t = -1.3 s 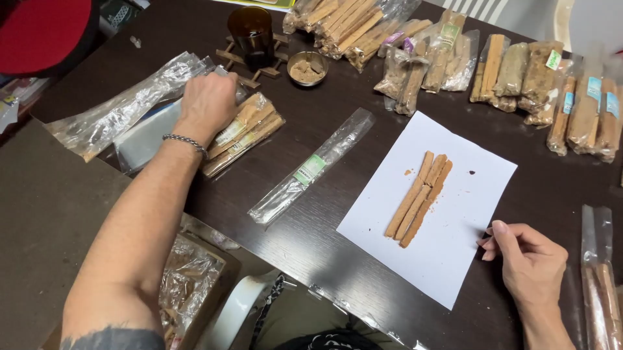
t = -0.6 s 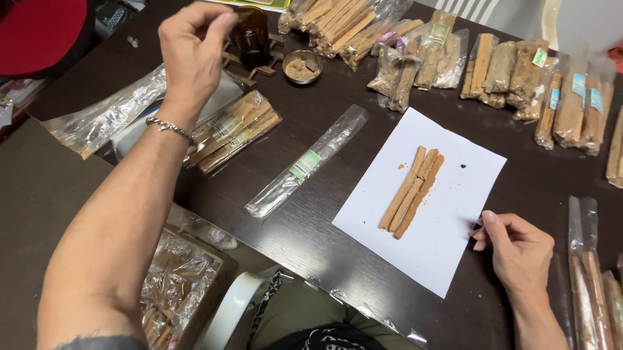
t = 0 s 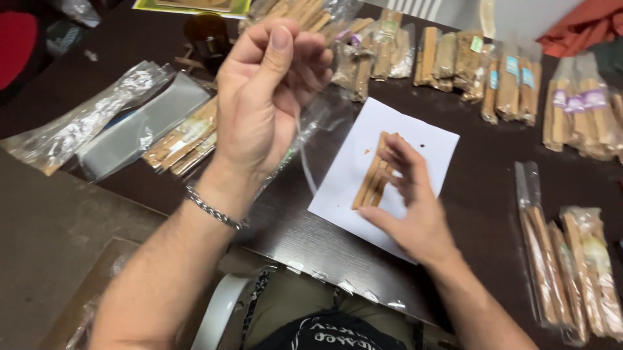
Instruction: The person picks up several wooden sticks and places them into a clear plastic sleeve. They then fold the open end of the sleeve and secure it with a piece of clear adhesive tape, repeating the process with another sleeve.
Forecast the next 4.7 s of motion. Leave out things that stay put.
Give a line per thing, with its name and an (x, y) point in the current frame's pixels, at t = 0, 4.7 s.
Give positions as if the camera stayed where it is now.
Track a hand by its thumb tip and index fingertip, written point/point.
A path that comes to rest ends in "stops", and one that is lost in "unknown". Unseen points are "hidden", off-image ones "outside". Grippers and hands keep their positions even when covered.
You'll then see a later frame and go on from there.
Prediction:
clear plastic sleeve: (304, 154) (427, 308)
left hand: (284, 37)/(291, 31) (351, 313)/(353, 294)
right hand: (360, 210)/(395, 140) (514, 329)/(503, 329)

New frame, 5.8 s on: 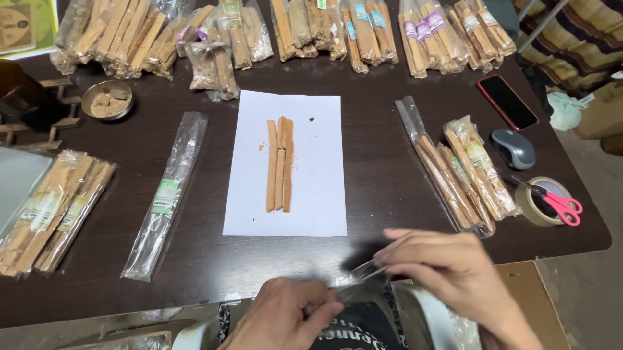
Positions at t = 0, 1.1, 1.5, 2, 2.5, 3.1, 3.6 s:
clear plastic sleeve: (358, 276) (359, 114) (375, 125) (367, 137) (379, 146) (323, 163) (344, 198)
pair of short wooden sticks: (276, 134) (278, 125) (284, 128) (271, 118) (261, 90) (328, 94) (316, 145)
left hand: (339, 304)/(324, 322) (282, 134)/(264, 122) (277, 146)/(269, 121) (269, 132)/(260, 118) (256, 111)/(250, 97) (304, 87)/(297, 93) (299, 130)/(308, 133)
right hand: (392, 272)/(383, 269) (388, 106)/(386, 102) (403, 101)/(403, 101) (386, 115)/(385, 100) (386, 107)/(386, 93) (343, 158)/(338, 153) (338, 167)/(331, 158)

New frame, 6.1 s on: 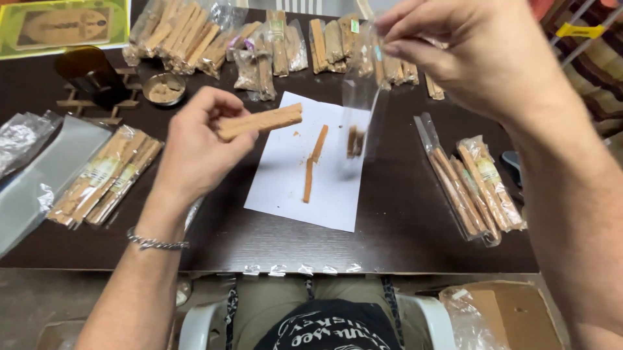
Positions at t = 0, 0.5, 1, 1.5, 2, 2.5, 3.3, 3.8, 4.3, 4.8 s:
clear plastic sleeve: (359, 109) (318, 126) (319, 136) (321, 140) (317, 172) (321, 142) (293, 128) (296, 130) (349, 86) (353, 111)
pair of short wooden sticks: (355, 142) (311, 166) (314, 172) (314, 173) (316, 217) (317, 190) (313, 176) (320, 174) (360, 137) (362, 154)
pair of long wooden sticks: (259, 122) (270, 28) (334, 47) (330, 74) (330, 101) (325, 80) (285, 112) (286, 115) (344, 65) (348, 96)
left hand: (253, 134)/(243, 114) (283, 46)/(248, 18) (321, 60)/(319, 41) (327, 85)/(347, 49) (333, 109)/(354, 81) (334, 175)/(333, 136) (315, 136)/(324, 130) (307, 124)/(317, 123) (365, 64)/(372, 73) (367, 101)/(372, 109)
right hand: (381, 49)/(384, 43) (337, 111)/(337, 102) (339, 124)/(340, 118) (344, 127)/(339, 120) (327, 121)/(325, 115) (315, 94)/(319, 92) (315, 50)/(321, 7) (319, 160)/(312, 178) (348, 122)/(339, 111) (351, 127)/(348, 123)

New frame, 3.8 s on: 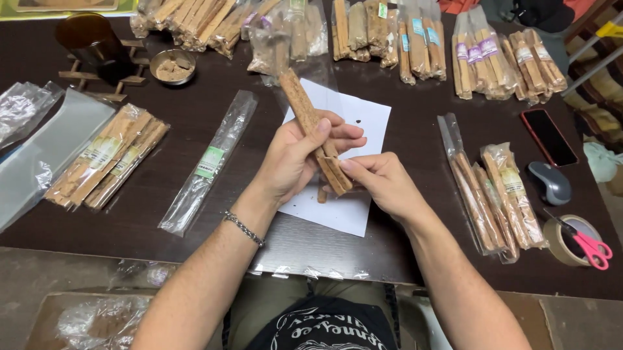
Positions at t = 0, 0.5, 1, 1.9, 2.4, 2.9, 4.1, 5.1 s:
clear plastic sleeve: (313, 126) (379, 82) (377, 108) (356, 114) (344, 117) (345, 117) (372, 127) (377, 134)
pair of short wooden sticks: (336, 176) (384, 141) (382, 156) (376, 159) (369, 160) (370, 160) (374, 172) (365, 175)
pair of long wooden sticks: (305, 111) (376, 60) (370, 94) (354, 121) (346, 128) (346, 128) (366, 127) (373, 136)
reddish-brown wooden stick: (322, 190) (322, 190) (322, 190) (303, 65) (357, 41) (359, 52) (423, 92) (393, 128)
left hand: (328, 121)/(338, 121) (402, 60)/(407, 70) (394, 100)/(398, 107) (270, 41)/(265, 35) (341, 32)/(331, 13) (342, 35)/(334, 19) (415, 56)/(399, 61) (416, 74)/(404, 72)
right hand: (335, 161)/(326, 179) (373, 123)/(363, 109) (373, 125)/(369, 120) (367, 142)/(361, 133) (362, 148)/(358, 136) (362, 148)/(356, 134) (368, 151)/(362, 147) (361, 160)/(367, 154)

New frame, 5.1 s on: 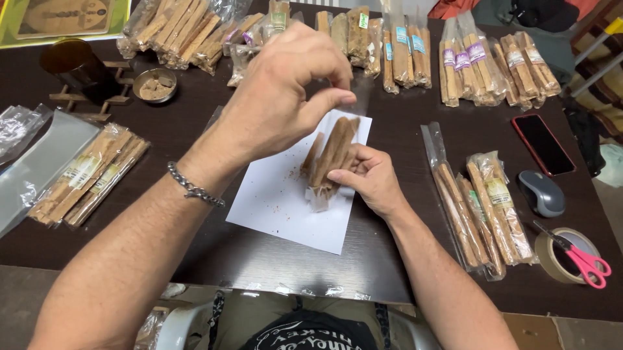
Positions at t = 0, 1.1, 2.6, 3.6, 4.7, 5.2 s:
clear plastic sleeve: (334, 151) (350, 140) (332, 140) (329, 137) (323, 142) (319, 158)
pair of short wooden sticks: (322, 192) (353, 186) (348, 174) (347, 173) (343, 177) (343, 190)
pair of long wooden sticks: (330, 153) (342, 141) (324, 151) (324, 150) (319, 154) (314, 164)
reddish-brown wooden stick: (311, 154) (311, 154) (296, 67) (278, 71) (307, 108) (315, 143)
left hand: (355, 93)/(339, 92) (273, 76)/(278, 83) (294, 76)/(287, 5) (269, 66)/(268, 29) (292, 95)/(298, 82) (301, 119)/(304, 120)
right hand: (328, 175)/(336, 169) (351, 152)/(370, 162) (338, 162)/(343, 157) (337, 160)/(341, 154) (334, 164)/(350, 168) (330, 170)/(343, 171)

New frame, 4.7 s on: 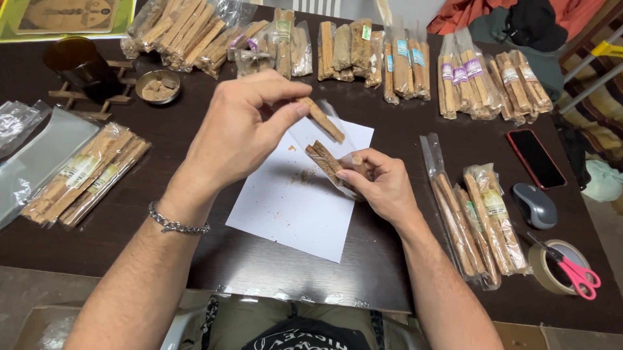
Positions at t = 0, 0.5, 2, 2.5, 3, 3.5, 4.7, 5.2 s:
clear plastic sleeve: (329, 151) (327, 166) (327, 177) (325, 175) (319, 177) (318, 169) (291, 177) (309, 228)
pair of short wooden sticks: (348, 186) (349, 198) (355, 212) (348, 218) (326, 228) (331, 212) (344, 194) (345, 192)
pair of long wooden sticks: (325, 162) (321, 172) (319, 179) (314, 177) (310, 182) (308, 166) (284, 176) (304, 229)
reddish-brown wooden stick: (320, 118) (324, 152) (318, 161) (319, 159) (321, 166) (323, 150) hidden hidden
left hand: (307, 104)/(313, 92) (313, 128)/(315, 129) (298, 131)/(300, 132) (292, 109)/(293, 120) (318, 112)/(312, 119) (328, 141)/(326, 127) (254, 140)/(251, 139) (254, 257)/(257, 264)
right hand: (339, 173)/(355, 177) (335, 178)/(348, 180) (339, 161)/(323, 158) (347, 166)/(327, 162) (322, 192)/(315, 184) (329, 179)/(321, 170) (347, 168)/(335, 168) (330, 171)/(328, 181)

